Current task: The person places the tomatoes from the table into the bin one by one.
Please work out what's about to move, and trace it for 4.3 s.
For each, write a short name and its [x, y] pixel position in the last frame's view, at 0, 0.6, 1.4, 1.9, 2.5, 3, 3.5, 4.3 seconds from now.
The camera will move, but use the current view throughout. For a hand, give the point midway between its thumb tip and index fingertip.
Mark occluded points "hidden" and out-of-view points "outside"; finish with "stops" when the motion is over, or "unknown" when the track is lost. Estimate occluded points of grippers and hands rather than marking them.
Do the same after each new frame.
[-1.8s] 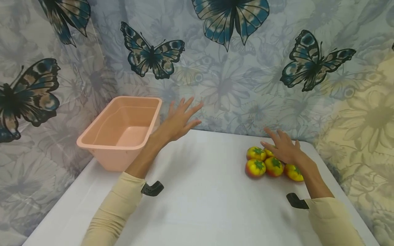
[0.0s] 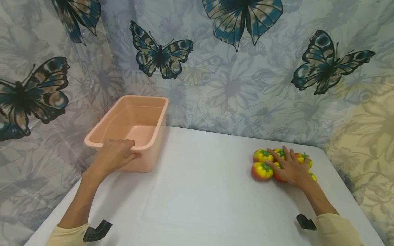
peach plastic bin: [130, 132] [141, 133] [180, 137] [205, 139] [214, 139] stops
left hand: [139, 156] [152, 157] [191, 160] [219, 164] [235, 162] [222, 162] [223, 161] [198, 127]

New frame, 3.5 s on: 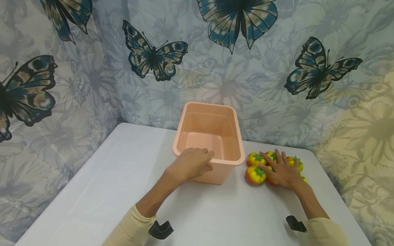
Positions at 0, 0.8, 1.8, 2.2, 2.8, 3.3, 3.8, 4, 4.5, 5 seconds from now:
yellow-red tomato: [304, 180] [304, 180] [304, 180] [304, 180] [304, 180] [304, 180] [294, 177] [294, 177] [299, 177] [299, 168]
left hand: [217, 165] [192, 131] [190, 132] [190, 131] [192, 133] unknown
right hand: [266, 160] [296, 136] [302, 147] [306, 157] [306, 170] [305, 173] [300, 174] [300, 177] [308, 180] [306, 173]

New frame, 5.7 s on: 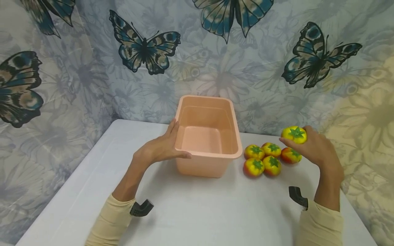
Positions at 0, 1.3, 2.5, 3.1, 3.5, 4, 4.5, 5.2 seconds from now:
yellow-red tomato: [294, 135] [247, 125] [233, 131] [232, 132] [228, 136] [193, 139] stops
right hand: [300, 137] [253, 123] [240, 128] [239, 129] [233, 135] [240, 131] [267, 123] [288, 122]

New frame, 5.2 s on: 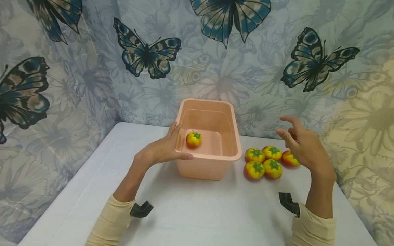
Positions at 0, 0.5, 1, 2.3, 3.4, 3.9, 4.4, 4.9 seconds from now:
yellow-red tomato: [290, 159] [290, 159] [290, 159] [290, 159] [291, 157] [302, 147] [310, 138] [310, 131]
right hand: [286, 124] [299, 124] [302, 126] [304, 143] [298, 157] [310, 145] [313, 138] [312, 135]

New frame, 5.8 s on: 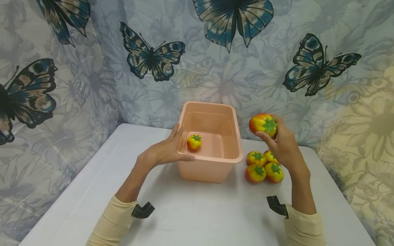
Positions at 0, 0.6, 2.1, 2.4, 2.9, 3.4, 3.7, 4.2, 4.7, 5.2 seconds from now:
yellow-red tomato: [263, 126] [192, 153] stops
yellow-red tomato: [270, 156] [270, 156] [270, 156] [270, 156] [276, 157] [276, 156] [280, 149] [291, 138] [293, 133] [275, 127]
right hand: [269, 123] [256, 128] [290, 134] [289, 148] [284, 158] [281, 155] [286, 148] [295, 135] [294, 129] [279, 124]

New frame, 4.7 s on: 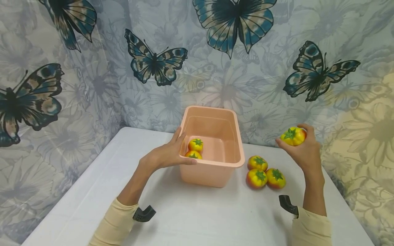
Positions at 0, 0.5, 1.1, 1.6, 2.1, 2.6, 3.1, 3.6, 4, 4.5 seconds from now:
yellow-red tomato: [294, 137] [276, 131] [238, 146] [209, 156] stops
yellow-red tomato: [276, 178] [276, 178] [276, 178] [276, 178] [276, 178] [276, 178] [276, 178] [278, 176] [282, 153] [279, 139]
right hand: [295, 133] [279, 128] [248, 133] [263, 135] [272, 146] [279, 156] [279, 171] [283, 178] [285, 155] [286, 138]

